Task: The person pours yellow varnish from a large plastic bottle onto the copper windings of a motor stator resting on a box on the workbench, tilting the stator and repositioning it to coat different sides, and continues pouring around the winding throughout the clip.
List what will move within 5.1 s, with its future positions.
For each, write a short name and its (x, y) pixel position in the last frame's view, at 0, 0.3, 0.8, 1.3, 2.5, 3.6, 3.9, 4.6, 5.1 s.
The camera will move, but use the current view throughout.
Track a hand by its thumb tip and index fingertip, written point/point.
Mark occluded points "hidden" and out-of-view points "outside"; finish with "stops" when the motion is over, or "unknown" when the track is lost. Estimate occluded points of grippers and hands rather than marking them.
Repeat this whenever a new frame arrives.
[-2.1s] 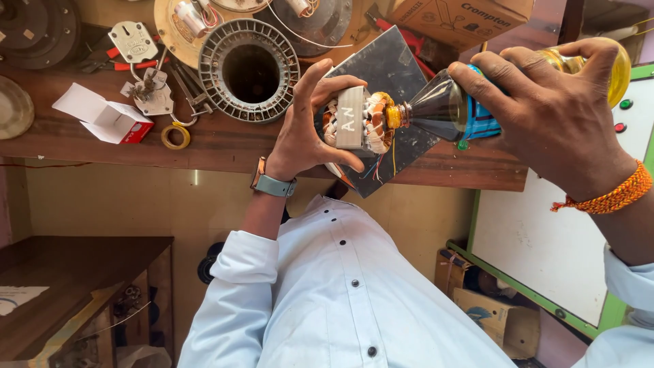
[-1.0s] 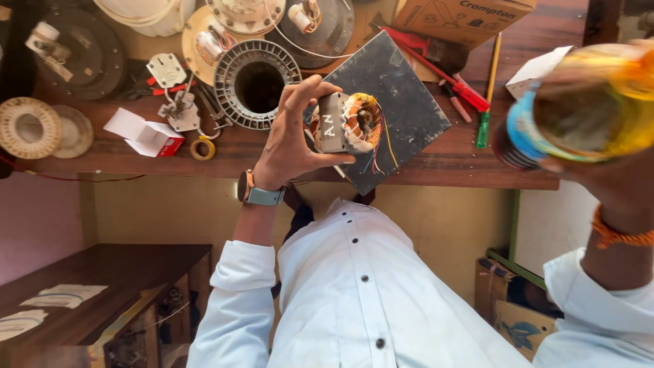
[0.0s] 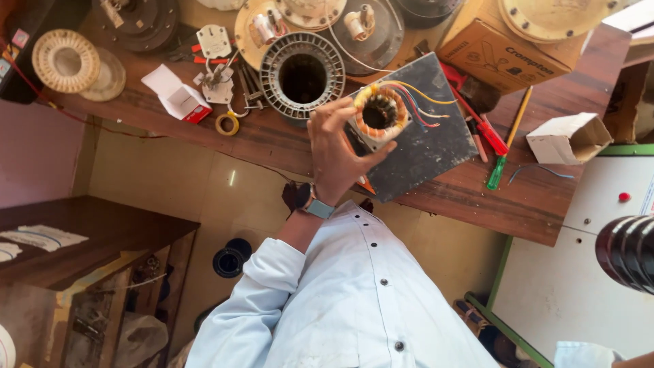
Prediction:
plastic varnish bottle with blue label: (632, 252) (596, 234) (568, 185) (464, 154) (410, 117) (400, 124) (400, 124) (416, 130) (421, 141)
motor stator with copper windings: (379, 116) (376, 130) (372, 152) (363, 164) (348, 156) stops
black metal box with orange switch panel: (411, 129) (407, 126) (396, 124) (387, 130) stops
left hand: (394, 146)/(357, 112) (392, 171)/(347, 105) (352, 191)/(315, 120) (343, 204)/(299, 144) (193, 166)/(169, 147) (172, 178)/(154, 166) (170, 179)/(153, 167) (168, 178)/(151, 166) (171, 182)/(154, 171)
right hand: (564, 230)/(602, 172) (538, 224)/(580, 167) (504, 220)/(571, 163) (438, 179)/(463, 116) (393, 164)/(376, 89) (390, 174)/(366, 94) (394, 177)/(370, 95) (402, 176)/(383, 94) (414, 191)/(390, 105)

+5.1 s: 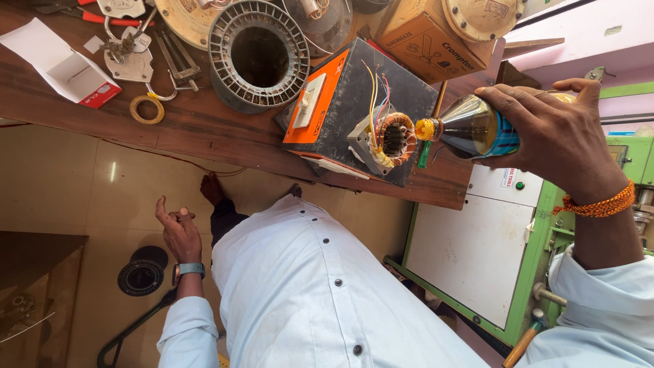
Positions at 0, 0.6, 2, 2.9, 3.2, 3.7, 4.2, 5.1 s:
plastic varnish bottle with blue label: (506, 125) (504, 130) (507, 112) (512, 130) (508, 135) (504, 130) (498, 137) (490, 154)
left hand: (180, 180)/(149, 167) (180, 182)/(148, 171) (177, 177)/(143, 169) (189, 182)/(155, 175) (191, 182)/(158, 174) (181, 173)/(150, 164) (168, 162)/(136, 150) (155, 148)/(123, 136)
right hand: (484, 168)/(482, 92) (482, 170)/(478, 100) (486, 159)/(479, 80) (489, 172)/(488, 97) (488, 180)/(484, 103) (485, 174)/(478, 96) (477, 179)/(478, 99) (475, 197)/(473, 114)

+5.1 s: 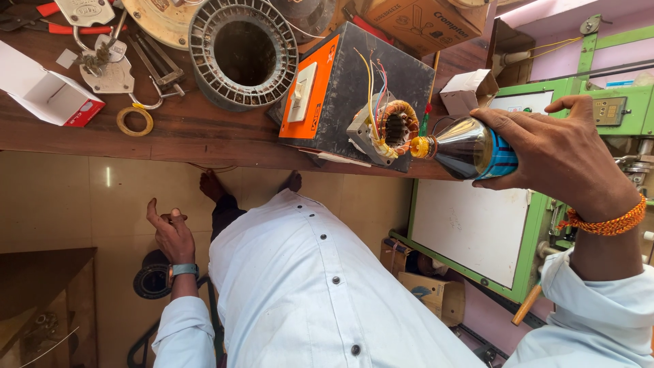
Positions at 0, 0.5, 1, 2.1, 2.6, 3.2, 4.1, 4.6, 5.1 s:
plastic varnish bottle with blue label: (498, 148) (499, 149) (486, 142) (502, 136) (504, 128) (504, 103) (511, 119) (502, 141) (495, 150)
left hand: (171, 175)/(137, 167) (165, 176)/(131, 168) (156, 171)/(123, 163) (168, 169)/(135, 160) (175, 176)/(144, 168) (169, 172)/(137, 165) (181, 171)/(150, 164) (176, 169)/(143, 162) (177, 176)/(144, 170)
right hand: (485, 190)/(479, 111) (482, 191)/(478, 112) (469, 187)/(460, 103) (486, 176)/(483, 99) (485, 170)/(484, 94) (485, 149)/(484, 67) (492, 163)/(493, 85) (488, 181)/(484, 104) (482, 190)/(476, 116)

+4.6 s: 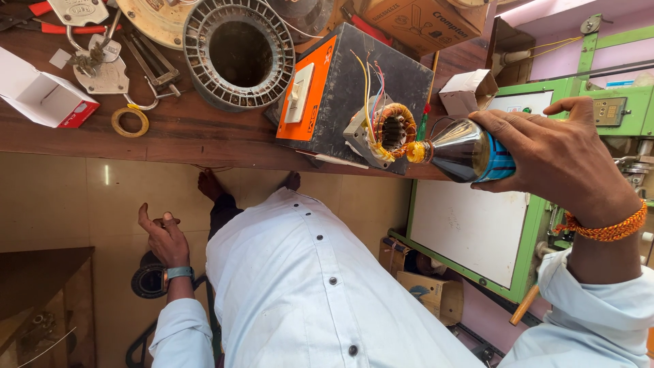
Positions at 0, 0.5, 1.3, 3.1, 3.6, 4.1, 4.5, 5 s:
plastic varnish bottle with blue label: (496, 150) (489, 160) (515, 119) hidden hidden (548, 185) (543, 186) (538, 181)
motor stator with copper windings: (382, 132) (382, 132) (382, 132) (391, 148) (396, 151) (407, 153) (412, 152) (425, 132)
black metal box with orange switch panel: (355, 99) (355, 99) (355, 99) (380, 125) (379, 121) (379, 119) (388, 115) (394, 96)
left hand: (159, 179)/(126, 170) (160, 186)/(127, 178) (176, 199)/(141, 192) (482, 176)/(545, 130) (488, 195)/(546, 128) (489, 197)/(536, 140) (493, 201)/(507, 160) (503, 191)/(484, 163)
right hand: (482, 191)/(477, 112) (476, 201)/(469, 125) (496, 162)/(492, 86) unknown

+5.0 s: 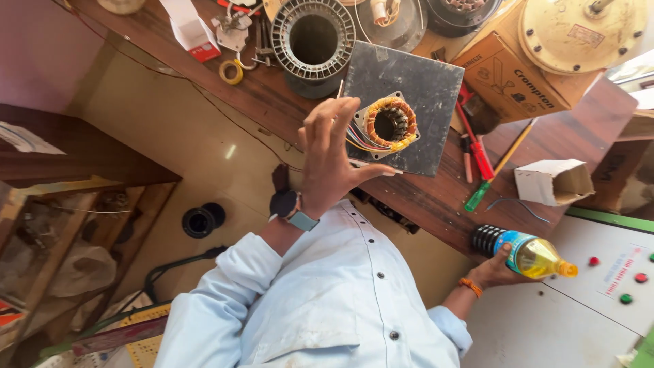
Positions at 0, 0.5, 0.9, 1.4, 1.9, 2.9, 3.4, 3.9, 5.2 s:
plastic varnish bottle with blue label: (521, 252) (546, 179) (452, 105) (408, 77) (399, 58) (412, 43) (408, 47) (416, 94) (458, 143)
motor stator with copper windings: (387, 126) (344, 98) stops
black metal box with orange switch panel: (402, 108) (366, 99) stops
left hand: (390, 172)/(350, 104) (244, 104)/(236, 87) (202, 126)/(203, 128) (189, 105)/(191, 106) (176, 114)/(180, 116) (175, 105)/(179, 109) (171, 101)/(178, 112) (174, 100)/(187, 118) (188, 102)/(205, 119)
right hand: (520, 230)/(575, 260) (489, 191)/(601, 162) (437, 143)/(451, 59) (394, 122)/(393, 38) (385, 111)/(380, 25) (406, 92)/(392, 11) (390, 98)/(394, 10) (384, 127)/(460, 57) (426, 165)/(483, 118)

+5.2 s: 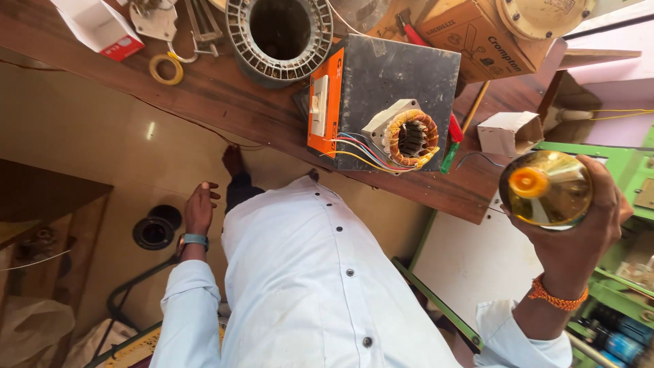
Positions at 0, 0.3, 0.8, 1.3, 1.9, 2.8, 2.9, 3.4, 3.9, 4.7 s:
plastic varnish bottle with blue label: (547, 190) (533, 165) (505, 147) (506, 150) (510, 156) (543, 114) (546, 107) (554, 96) (555, 130) (516, 172)
left hand: (208, 160)/(223, 168) (186, 160)/(204, 171) (135, 134)/(166, 149) (122, 142)/(156, 156) (131, 153)/(164, 168) (146, 159)/(176, 170) (149, 160)/(178, 171) (164, 172)/(189, 179) (178, 164)/(201, 175) (144, 165)/(174, 177)
right hand: (505, 203)/(581, 176) (486, 188)/(547, 138) (464, 187)/(486, 117) (470, 186)/(485, 120) (479, 194)/(485, 130) (499, 149)/(517, 93) (503, 141)/(519, 87) (501, 146)/(520, 76) (501, 153)/(515, 105) (468, 201)/(486, 139)

